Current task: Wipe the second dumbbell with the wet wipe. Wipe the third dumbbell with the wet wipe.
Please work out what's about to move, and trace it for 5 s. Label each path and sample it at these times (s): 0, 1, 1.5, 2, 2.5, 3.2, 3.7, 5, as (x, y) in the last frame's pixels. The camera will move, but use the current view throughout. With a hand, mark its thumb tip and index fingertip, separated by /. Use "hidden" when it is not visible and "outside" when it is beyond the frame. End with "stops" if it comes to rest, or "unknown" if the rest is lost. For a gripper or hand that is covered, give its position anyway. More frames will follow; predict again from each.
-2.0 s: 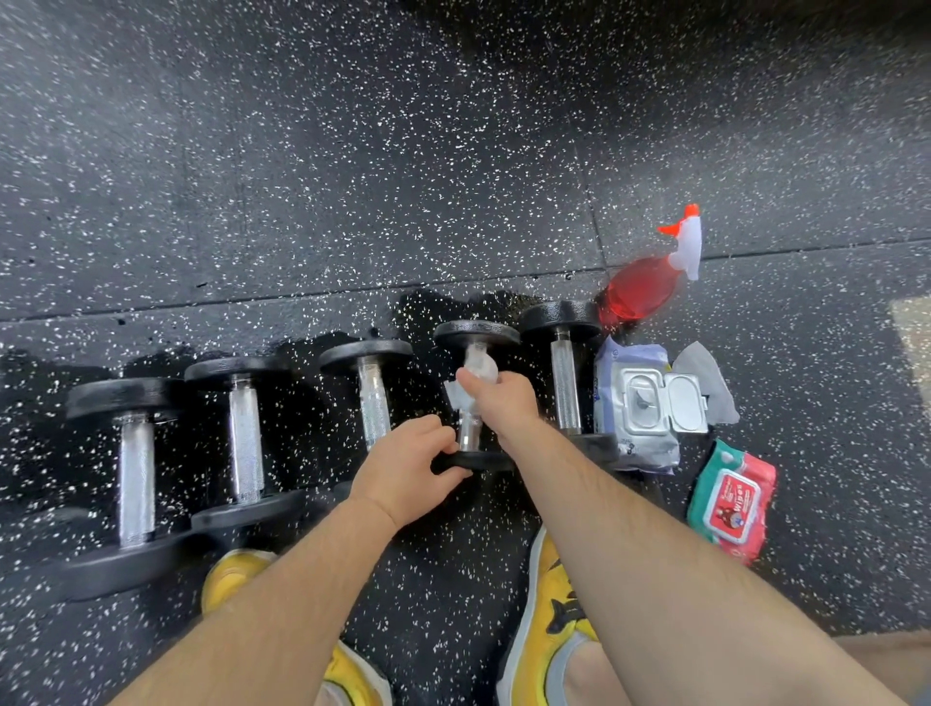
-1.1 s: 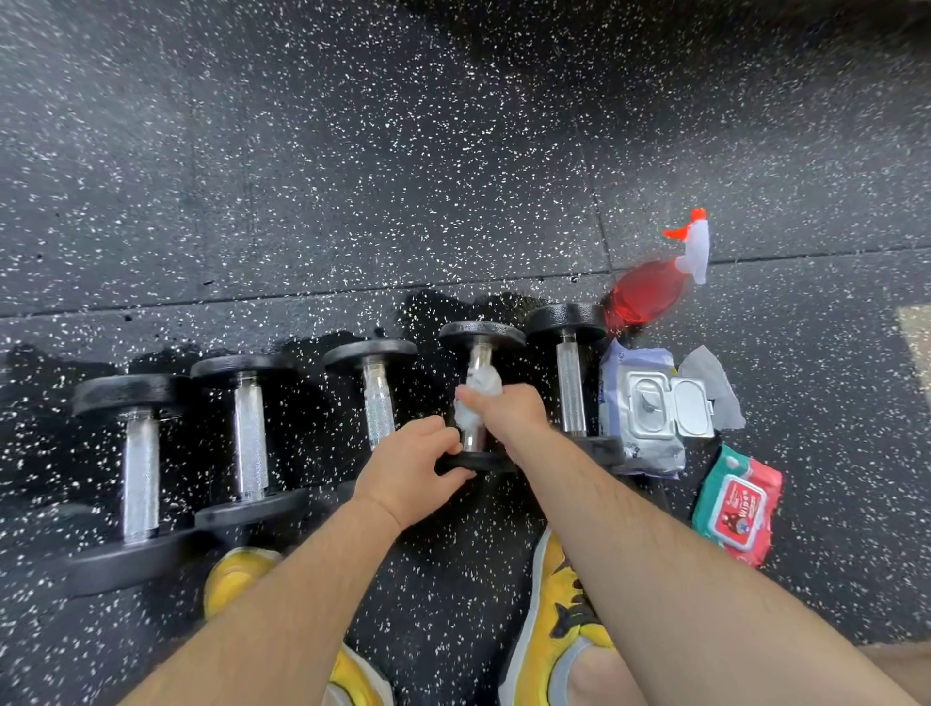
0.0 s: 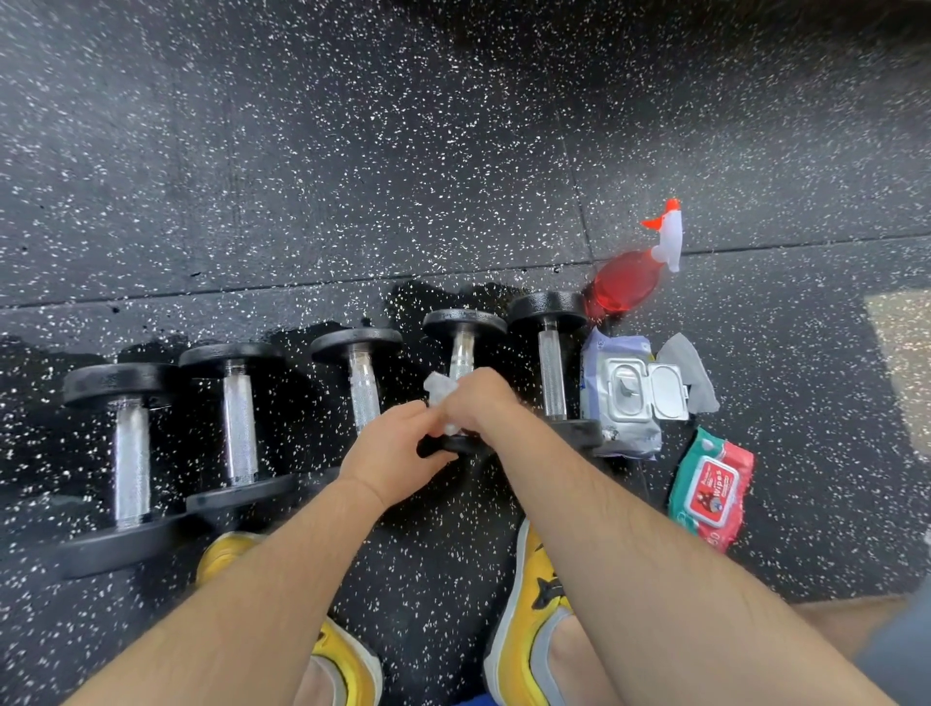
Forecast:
white wet wipe: (439, 387) (382, 375) (360, 364) (355, 382) (367, 384) (360, 379) (366, 395) (356, 399)
left hand: (451, 453)/(443, 435) (370, 491)/(345, 464) (374, 477)/(355, 472) (373, 474)/(356, 473) (368, 475)/(353, 476) (363, 481)/(351, 479) (361, 488)/(355, 479) (361, 486)/(350, 471)
right hand: (440, 421)/(464, 405) (398, 366)/(397, 354) (351, 359)/(345, 367) (348, 377)/(352, 398) (354, 376)/(358, 390) (343, 376)/(347, 391) (351, 389)/(347, 397) (353, 390)/(367, 411)

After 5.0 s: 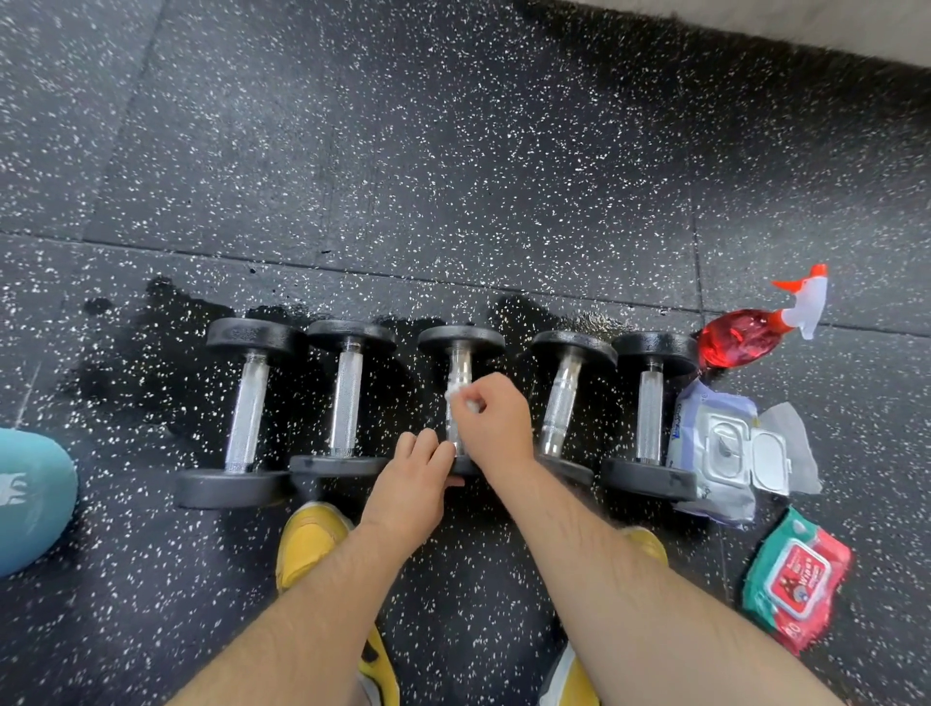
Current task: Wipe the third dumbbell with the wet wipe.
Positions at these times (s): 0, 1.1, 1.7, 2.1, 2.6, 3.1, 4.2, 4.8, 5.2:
white wet wipe: (464, 399) (455, 411) (465, 423) (466, 412) (454, 434) (457, 436) (465, 373) (473, 381) (474, 386)
left hand: (445, 485)/(442, 467) (439, 484)/(441, 464) (449, 475)/(437, 463) (450, 481)/(441, 466) (453, 474)/(441, 460) (447, 483)/(444, 461) (449, 487)/(442, 466) (424, 487)/(452, 460) (448, 484)/(470, 451)
right hand: (461, 390)/(474, 413) (456, 409)/(464, 425) (465, 420)/(469, 431) (465, 411)/(472, 422) (460, 438)/(461, 442) (457, 442)/(457, 442) (464, 362)/(461, 371) (471, 371)/(469, 377) (469, 376)/(469, 376)

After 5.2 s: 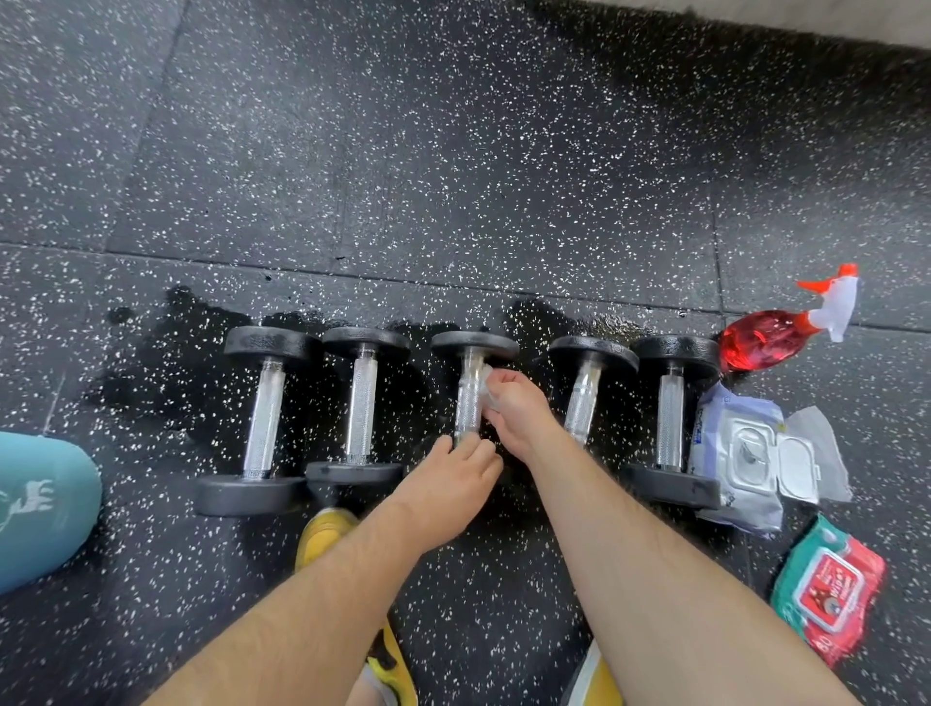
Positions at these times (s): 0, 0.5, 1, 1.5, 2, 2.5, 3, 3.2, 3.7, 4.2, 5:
white wet wipe: (489, 392) (475, 373) (478, 374) (478, 365) (471, 389) (474, 369) (470, 393) (471, 385) (469, 408) (476, 393) (463, 411)
left hand: (464, 492)/(486, 457) (474, 489)/(464, 457) (470, 484)/(463, 460) (475, 483)/(467, 460) (470, 487)/(464, 464) (475, 481)/(464, 461) (472, 482)/(467, 462) (475, 486)/(467, 463) (476, 488)/(467, 467) (474, 479)/(461, 467) (471, 481)/(455, 467)
right hand: (484, 381)/(484, 382) (469, 367)/(466, 368) (479, 369)/(479, 391) (479, 363)/(471, 367) (472, 390)/(465, 392) (477, 368)/(469, 367) (475, 393)/(466, 396) (478, 385)/(464, 388) (477, 409)/(471, 417) (477, 394)/(484, 403) (463, 410)/(461, 414)

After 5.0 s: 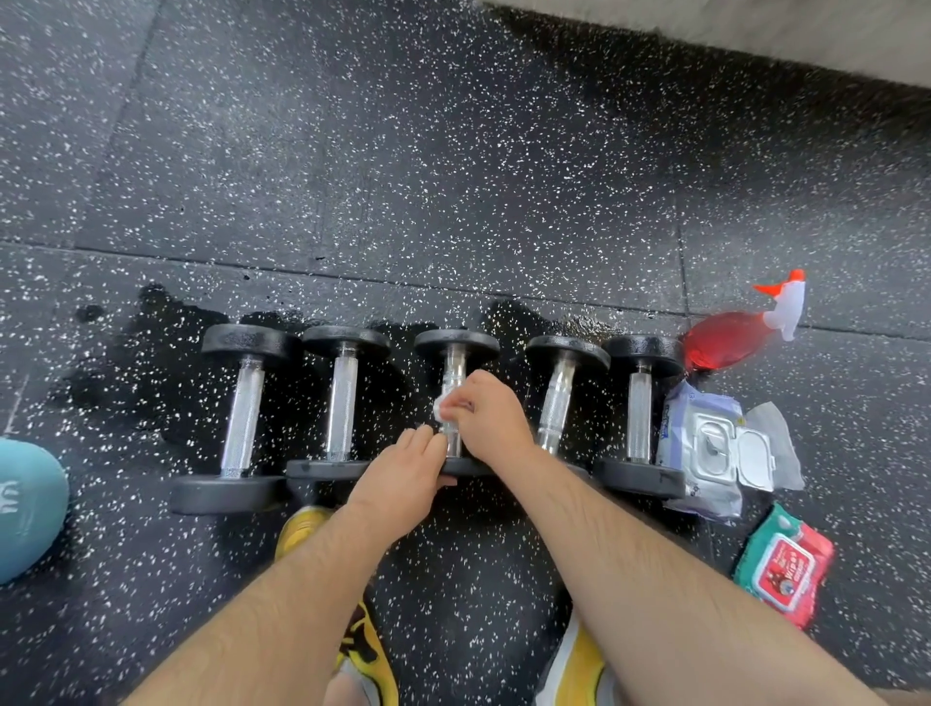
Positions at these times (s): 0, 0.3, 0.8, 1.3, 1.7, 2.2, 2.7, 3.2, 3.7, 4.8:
white wet wipe: (442, 408) (442, 429) (446, 436) (450, 439) (474, 419) (457, 407) (461, 359) (432, 371) (461, 367) (436, 374)
left hand: (450, 476)/(434, 463) (449, 475)/(433, 457) (444, 478)/(428, 461) (453, 472)/(431, 460) (457, 485)/(438, 458) (421, 466)/(441, 443) (458, 472)/(442, 452) stops
right hand: (443, 407)/(441, 411) (443, 431)/(441, 433) (441, 447)/(438, 446) (447, 448)/(448, 447) (466, 409)/(466, 410) (463, 405)/(454, 404) (464, 349)/(460, 357) (440, 372)/(430, 383) (464, 369)/(463, 389) (445, 372)/(439, 374)

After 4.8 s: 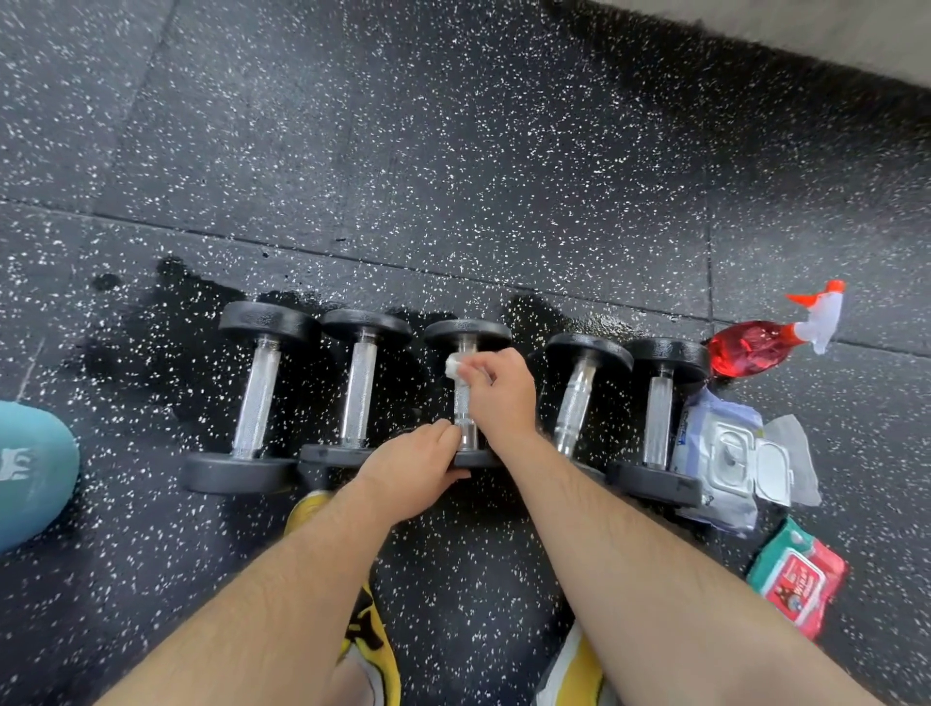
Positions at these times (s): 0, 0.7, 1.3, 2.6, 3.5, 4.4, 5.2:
white wet wipe: (455, 365) (453, 379) (453, 387) (453, 416) (457, 437) (472, 399) (461, 363)
left hand: (470, 467)/(454, 447) (474, 466)/(456, 445) (474, 465)/(456, 446) (468, 477)/(458, 438) (439, 463)/(446, 444) (438, 464)/(449, 453) (464, 464)/(440, 441)
right hand: (464, 364)/(458, 365) (459, 377)/(454, 379) (462, 381)/(457, 389) (464, 419)/(459, 420) (468, 435)/(454, 440) (487, 403)/(471, 400) (472, 357)/(463, 371)

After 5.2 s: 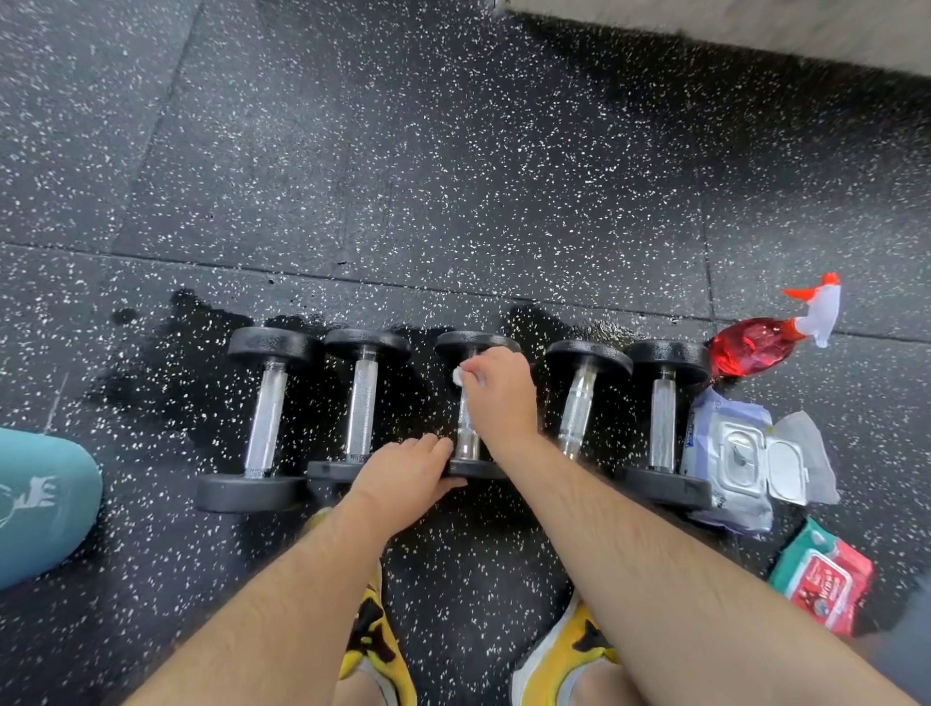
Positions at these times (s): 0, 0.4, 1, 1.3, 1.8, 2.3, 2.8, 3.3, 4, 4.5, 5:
white wet wipe: (460, 376) (502, 381) (493, 380) (479, 369) (461, 387) (485, 382) (483, 409) (476, 410) (466, 402) (470, 449) (469, 451)
right hand: (471, 369)/(463, 384) (500, 364)/(492, 382) (502, 378)/(487, 377) (479, 380)/(471, 386) (474, 407)/(461, 404) (489, 379)/(478, 375) (482, 403)/(479, 412) (476, 404)/(469, 400) (472, 410)/(465, 410) (475, 443)/(466, 443) (470, 453)/(462, 453)

